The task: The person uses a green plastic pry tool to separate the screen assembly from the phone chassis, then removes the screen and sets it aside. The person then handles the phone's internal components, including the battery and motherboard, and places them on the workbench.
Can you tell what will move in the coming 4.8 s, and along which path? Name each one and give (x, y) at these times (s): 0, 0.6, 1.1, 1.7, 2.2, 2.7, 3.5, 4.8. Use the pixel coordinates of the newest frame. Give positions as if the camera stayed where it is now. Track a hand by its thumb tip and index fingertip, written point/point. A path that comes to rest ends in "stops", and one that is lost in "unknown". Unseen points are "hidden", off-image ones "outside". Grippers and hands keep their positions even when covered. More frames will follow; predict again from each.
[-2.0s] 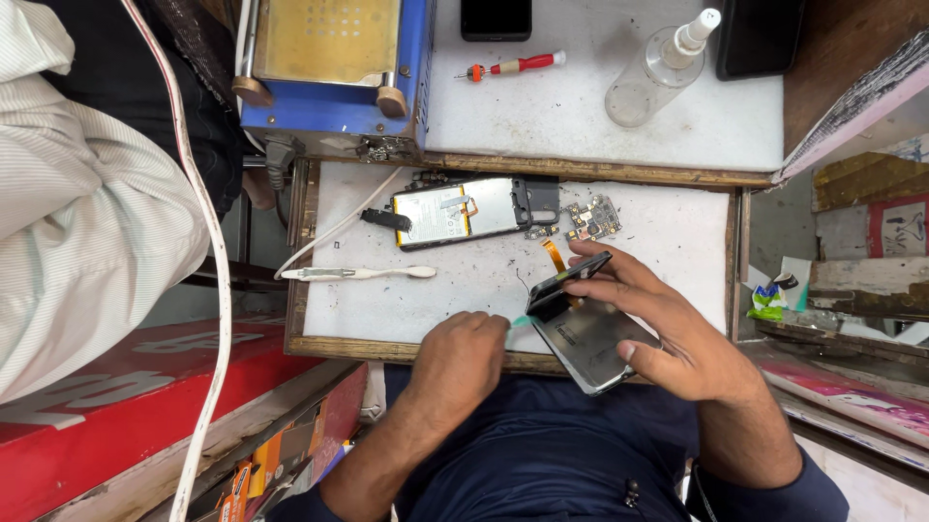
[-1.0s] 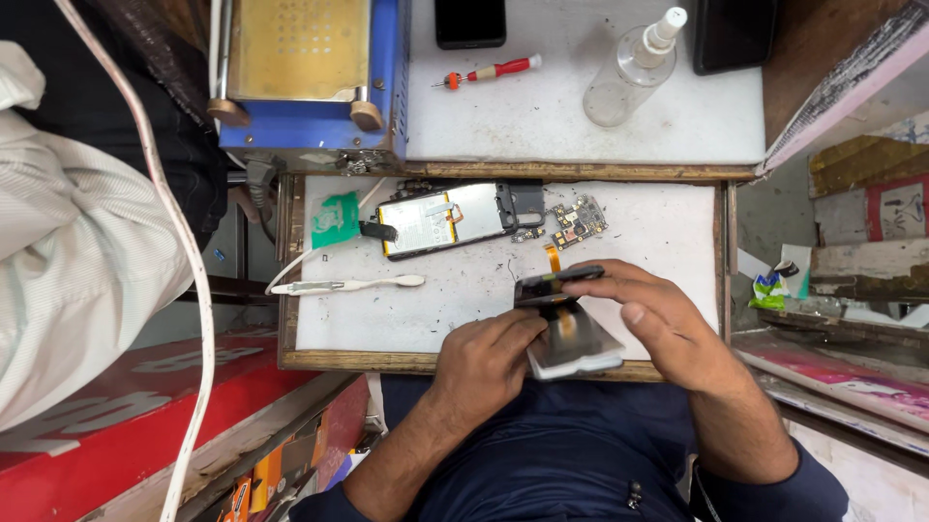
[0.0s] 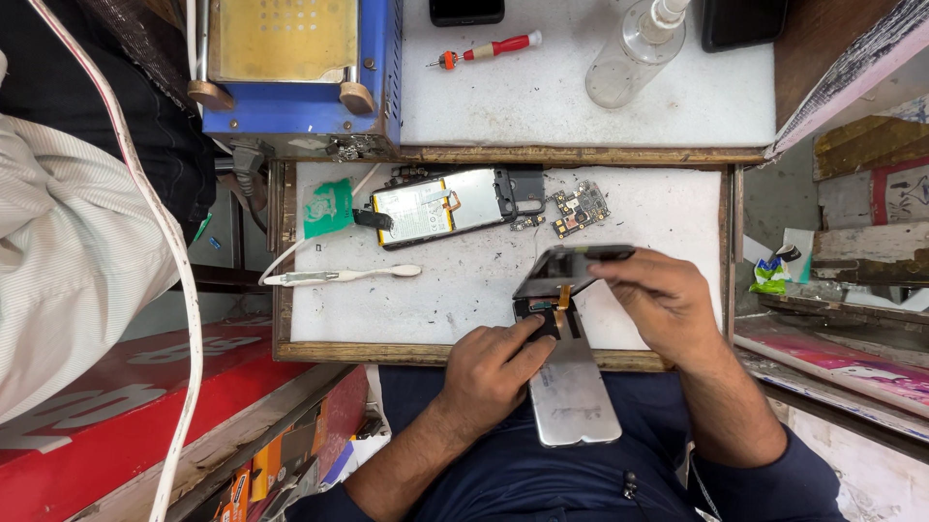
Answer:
phone screen with orange flex cable: (569, 380) (491, 282) (441, 264) (443, 259) (428, 264) (483, 256) (473, 253) (555, 297)
black and silver phone chassis frame: (572, 270) (659, 199) (621, 233) (610, 241) (619, 250) (616, 239) stops
left hand: (537, 349)/(545, 337) (517, 325)/(526, 289) (494, 275)/(494, 251) (456, 263)/(473, 244) (427, 269)/(460, 257) (505, 277)/(517, 257) (434, 271)/(503, 229) (531, 275)/(516, 289)
right hand: (610, 281)/(596, 271) (701, 227)/(716, 193) (648, 266)/(721, 222) (651, 257)/(687, 192) (660, 256)/(676, 194) (566, 294)/(556, 250) (566, 301)/(556, 289) (553, 285)/(539, 271)

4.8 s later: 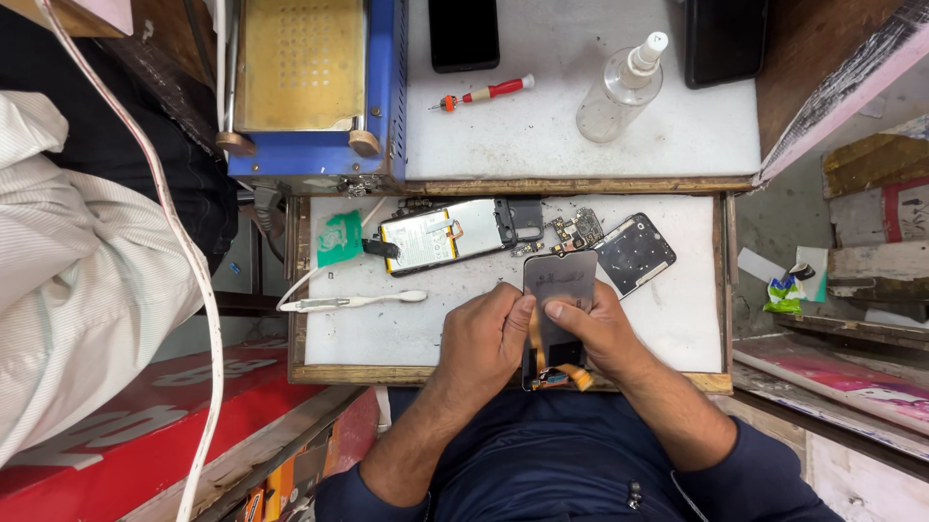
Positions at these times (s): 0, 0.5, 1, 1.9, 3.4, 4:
phone screen with orange flex cable: (559, 319) (566, 322) (557, 319) (560, 324) (559, 345) (527, 336)
left hand: (534, 299)/(520, 312) (535, 298)/(537, 303) (524, 305)/(518, 294) (526, 314)/(543, 302) (524, 303)/(527, 317) (486, 315)/(494, 305)
right hand: (557, 307)/(544, 294) (572, 299)/(538, 250) (570, 301)/(540, 241) (619, 278)/(536, 257) (561, 318)/(521, 265) (547, 339)/(546, 350)

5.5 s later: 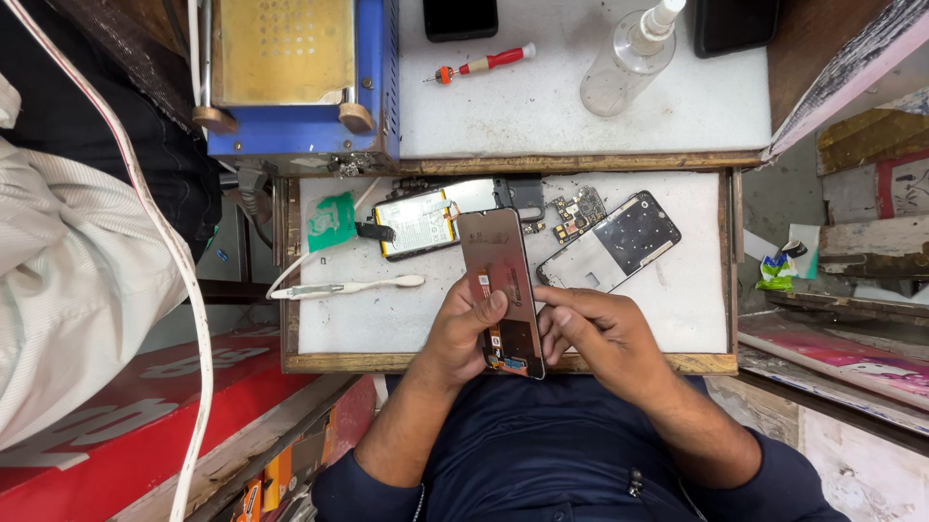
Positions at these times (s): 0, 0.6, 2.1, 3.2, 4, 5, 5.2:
phone screen with orange flex cable: (501, 291) (508, 300) (508, 302) (511, 307) (512, 313) (524, 324) (543, 335)
left hand: (497, 296)/(524, 292) (512, 303)/(536, 290) (516, 305)/(520, 264) (512, 302)/(525, 263) (513, 302)/(534, 277) (528, 319)/(548, 293) (543, 353)/(560, 343)
right hand: (556, 316)/(531, 293) (554, 307)/(543, 277) (548, 296)/(537, 267) (545, 313)/(550, 227) (555, 298)/(556, 228) (576, 280)/(574, 227) (582, 320)/(550, 290)

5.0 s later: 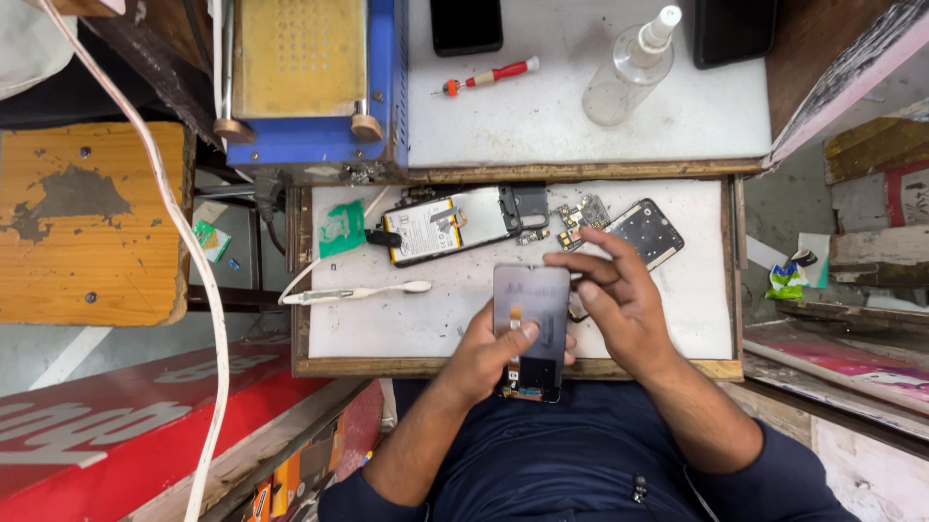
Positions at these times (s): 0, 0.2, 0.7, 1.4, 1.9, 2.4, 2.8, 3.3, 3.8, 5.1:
phone screen with orange flex cable: (530, 331) (548, 341) (563, 337) (555, 334) (568, 317) (550, 311) (516, 320) (475, 315) (485, 315) (493, 308)
left hand: (533, 326)/(554, 300) (549, 359)/(566, 350) (539, 342)/(533, 323) (518, 323)/(524, 319) (522, 370)/(538, 303) (514, 336)/(507, 331) (500, 330)/(483, 308) (476, 304)/(486, 296) (501, 304)/(494, 282) (510, 294)/(509, 283)
right hand: (581, 287)/(579, 234) (587, 325)/(555, 296) (597, 344)/(564, 321) (577, 342)/(560, 312) (632, 272)/(597, 263) (591, 304)/(592, 247) (567, 316)/(562, 300) (543, 339)/(519, 328) (536, 331)/(526, 329) (533, 321)/(534, 317)

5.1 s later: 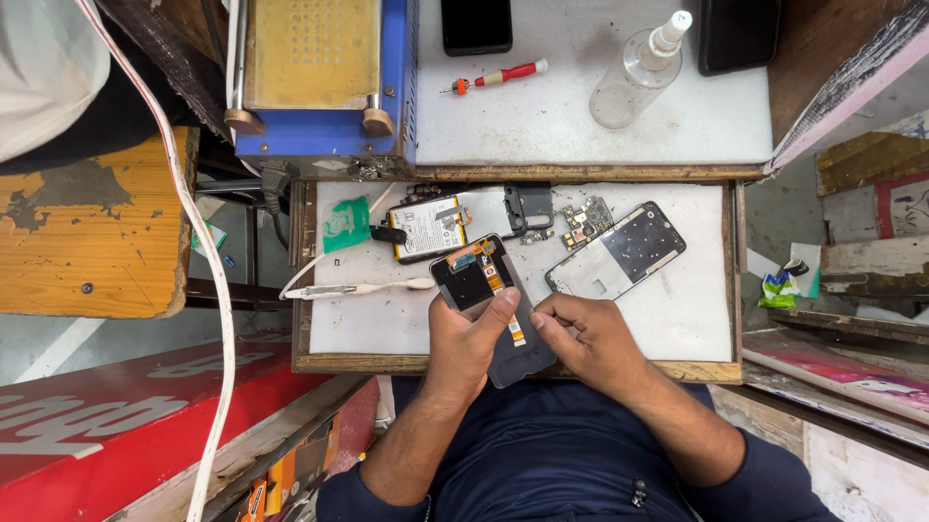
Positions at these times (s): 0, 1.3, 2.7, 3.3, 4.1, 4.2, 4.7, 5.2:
phone screen with orange flex cable: (493, 309) (506, 330) (537, 323) (517, 294) (538, 296) (535, 297) (559, 259) (506, 95)
left hand: (511, 294)/(510, 284) (526, 323)/(536, 297) (522, 353)/(530, 252) (536, 330)/(484, 248) (528, 303)/(529, 292) (524, 307)/(525, 289) (526, 316)/(519, 328) (482, 156)/(467, 152)
right hand: (532, 322)/(533, 319) (552, 334)/(537, 327) (579, 329)/(554, 336) (556, 346)/(563, 283) (568, 326)/(551, 309) (564, 328)/(547, 310) (572, 296)/(560, 282) (690, 244)/(726, 203)

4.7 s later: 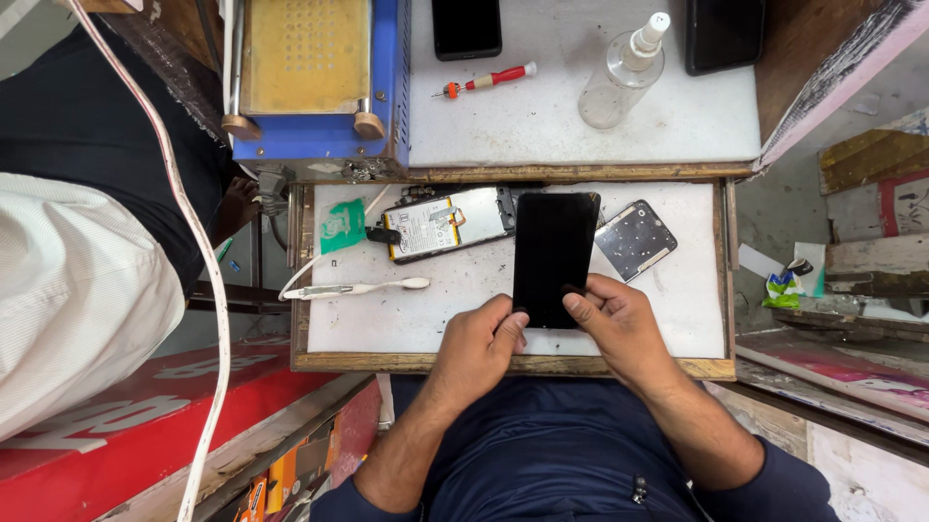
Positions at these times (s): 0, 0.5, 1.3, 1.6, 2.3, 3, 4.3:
phone screen with orange flex cable: (553, 258) (497, 98) stops
black and silver phone chassis frame: (614, 251) (614, 251) (552, 302) (516, 302) (510, 306) (510, 306) (499, 308)
left hand: (523, 316)/(517, 328) (478, 158)/(464, 155) (520, 344)/(522, 296) (484, 340)/(487, 293) (381, 264)/(365, 243) (354, 196)/(351, 203) (557, 288)/(553, 283)
right hand: (570, 296)/(558, 283) (686, 243)/(720, 201) (630, 279)/(637, 240) (580, 296)/(579, 261) (571, 277)/(575, 271) (572, 267)/(577, 265) (561, 358)/(571, 278)

